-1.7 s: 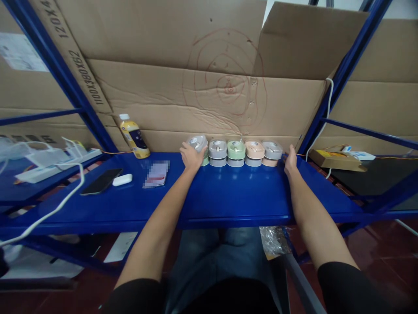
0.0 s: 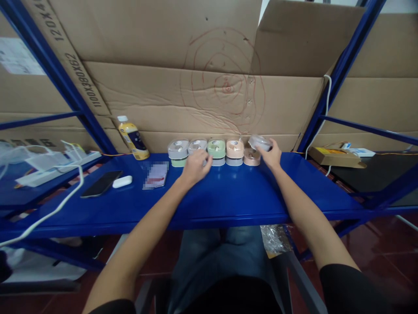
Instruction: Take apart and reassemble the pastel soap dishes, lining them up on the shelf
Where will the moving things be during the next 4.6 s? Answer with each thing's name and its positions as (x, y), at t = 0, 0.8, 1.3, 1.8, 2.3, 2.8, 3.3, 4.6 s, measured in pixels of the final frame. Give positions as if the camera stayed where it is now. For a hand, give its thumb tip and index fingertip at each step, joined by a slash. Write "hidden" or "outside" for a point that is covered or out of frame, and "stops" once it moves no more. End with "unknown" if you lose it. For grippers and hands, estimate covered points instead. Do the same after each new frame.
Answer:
gray soap dish with clear lid: (260, 143) (227, 179) (227, 179) (209, 153) (228, 180) (227, 179) (251, 182) (268, 155)
left hand: (211, 157)/(208, 163) (226, 193)/(224, 165) (227, 192)/(223, 163) (206, 158)/(208, 158) (227, 189)/(225, 170) (230, 193)/(222, 161) (228, 187)/(224, 171) (226, 186)/(224, 177)
right hand: (256, 146)/(268, 139) (239, 189)/(227, 168) (232, 177)/(230, 161) (247, 153)/(245, 151) (237, 173)/(234, 158) (227, 192)/(221, 169) (251, 191)/(249, 170) (246, 160)/(250, 151)

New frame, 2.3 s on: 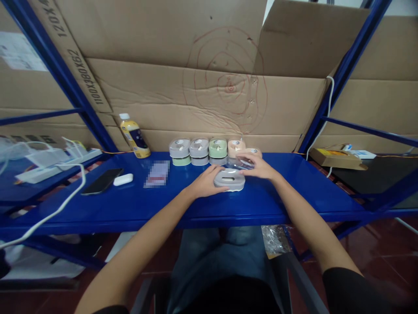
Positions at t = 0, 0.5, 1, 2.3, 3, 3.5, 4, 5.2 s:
gray soap dish with clear lid: (230, 180) (228, 178) (253, 182) (271, 155) stops
peach soap dish with clear lid: (254, 154) (254, 154) (254, 154) (252, 157) (234, 183) (230, 176) (229, 175) (257, 176)
left hand: (229, 188)/(227, 169) (232, 193)/(223, 161) (229, 186)/(226, 171) (227, 185)/(225, 177) (231, 198)/(228, 165) (227, 179)/(227, 177) (225, 178)/(224, 175) (226, 180)/(224, 168)
right hand: (239, 173)/(235, 157) (229, 192)/(222, 168) (253, 191)/(251, 170) (248, 160)/(251, 151) (232, 191)/(234, 170) (248, 163)/(250, 157) (251, 160)/(252, 154) (260, 190)/(259, 170)

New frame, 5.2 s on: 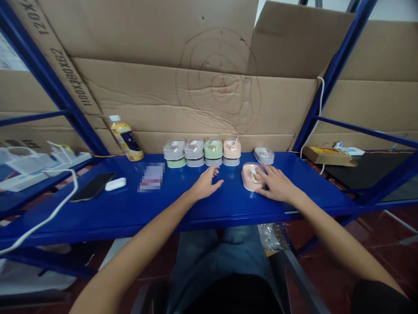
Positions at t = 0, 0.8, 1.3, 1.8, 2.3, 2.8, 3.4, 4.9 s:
peach soap dish with clear lid: (232, 148) (230, 148) (241, 138) (223, 177) (222, 179) (212, 156) (225, 177) hidden
peach soap dish with clear lid: (253, 176) (250, 164) (248, 156) stops
left hand: (222, 181)/(220, 169) (222, 181)/(220, 172) (221, 177)/(217, 166) (221, 187)/(217, 165) (222, 188)/(222, 173) (207, 162)/(209, 162) (224, 188)/(218, 166) (226, 188)/(223, 171)
right hand: (257, 189)/(254, 169) (225, 155)/(234, 141) (239, 145)/(246, 137) (232, 187)/(221, 167) (234, 171)/(233, 157) (240, 157)/(241, 149) (232, 183)/(226, 163) unknown

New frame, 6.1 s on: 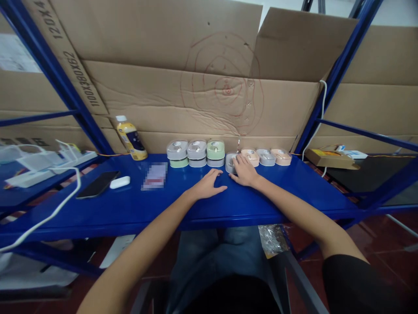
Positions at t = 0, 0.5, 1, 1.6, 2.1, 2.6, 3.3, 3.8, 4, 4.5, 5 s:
peach soap dish with clear lid: (281, 157) (281, 157) (281, 157) (281, 157) (281, 157) (281, 157) (281, 157) (280, 162) (270, 162) (266, 163) (266, 163)
gray soap dish with clear lid: (232, 162) (228, 180) (226, 174) (221, 163) (231, 179) (229, 181) (282, 150) (278, 150) (268, 149) stops
gray soap dish with clear lid: (266, 157) (266, 157) (266, 157) (266, 157) (266, 157) (266, 157) (266, 157) (264, 158) (255, 158) (249, 158) (249, 158)
peach soap dish with clear lid: (251, 157) (251, 157) (251, 157) (251, 157) (251, 157) (251, 157) (251, 157) (247, 158) (238, 158) (232, 157) (232, 157)
left hand: (227, 187)/(225, 174) (225, 195)/(221, 163) (222, 178)/(223, 176) (215, 169)/(215, 168) (229, 192)/(223, 165) (229, 193)/(222, 165) (226, 183)/(220, 165) (226, 184)/(220, 167) (226, 184)/(221, 168) (227, 184)/(222, 168) (216, 169)/(214, 164)
right hand: (230, 176)/(231, 161) (224, 190)/(220, 168) (245, 155)/(243, 156) (246, 152)/(245, 155) (235, 189)/(224, 167) (232, 196)/(223, 170) (278, 151)/(294, 143) (285, 146)/(286, 150) (274, 146)/(275, 151) (243, 151)/(250, 138) (220, 158)/(218, 143)

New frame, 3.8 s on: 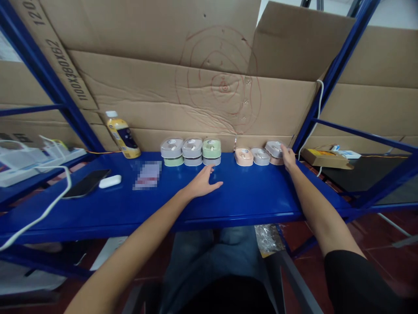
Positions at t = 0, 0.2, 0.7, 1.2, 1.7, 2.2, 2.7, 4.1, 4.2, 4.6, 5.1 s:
green soap dish with clear lid: (212, 148) (212, 148) (212, 148) (211, 147) (219, 174) (221, 180) (221, 170) (222, 177) stops
peach soap dish with clear lid: (276, 161) (267, 161) stops
gray soap dish with clear lid: (275, 149) (265, 148) stops
gray soap dish with clear lid: (261, 157) (252, 157) (244, 158) stops
peach soap dish with clear lid: (244, 157) (235, 157) (228, 155) stops
left hand: (222, 183)/(217, 166) (222, 183)/(217, 166) (223, 183)/(218, 167) (212, 168)/(210, 163) (214, 174)/(215, 164) (221, 193)/(217, 161) (216, 173)/(219, 173) (223, 189)/(216, 162) (222, 189)/(216, 162) (220, 188)/(217, 164) (220, 187)/(217, 166)
right hand: (281, 145)/(282, 150) (271, 145)/(272, 150) (240, 149)/(247, 137) (216, 157)/(215, 141) (233, 180)/(221, 162) (220, 188)/(217, 169) (245, 148)/(242, 151) (224, 190)/(218, 168) (227, 191)/(218, 168) (230, 191)/(220, 169) (229, 191)/(222, 169)

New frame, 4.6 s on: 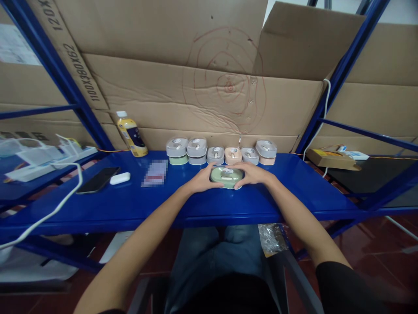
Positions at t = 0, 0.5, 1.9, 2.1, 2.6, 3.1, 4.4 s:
green soap dish with clear lid: (227, 176) (226, 176) (247, 147) (247, 146) (246, 149) (250, 148) (250, 148)
gray soap dish with clear lid: (216, 155) (216, 155) (217, 163) (215, 163) (221, 169) (226, 175) (230, 174)
left hand: (224, 186)/(221, 164) (224, 186)/(221, 165) (222, 174)/(214, 162) (221, 172)/(211, 161) (221, 181)/(215, 159) (224, 186)/(222, 160) (226, 187)/(223, 159)
right hand: (234, 190)/(224, 168) (233, 190)/(226, 168) (244, 148)/(255, 145) (244, 148)/(254, 143) (236, 153)/(240, 146) (228, 170)/(227, 157) (232, 181)/(226, 162)

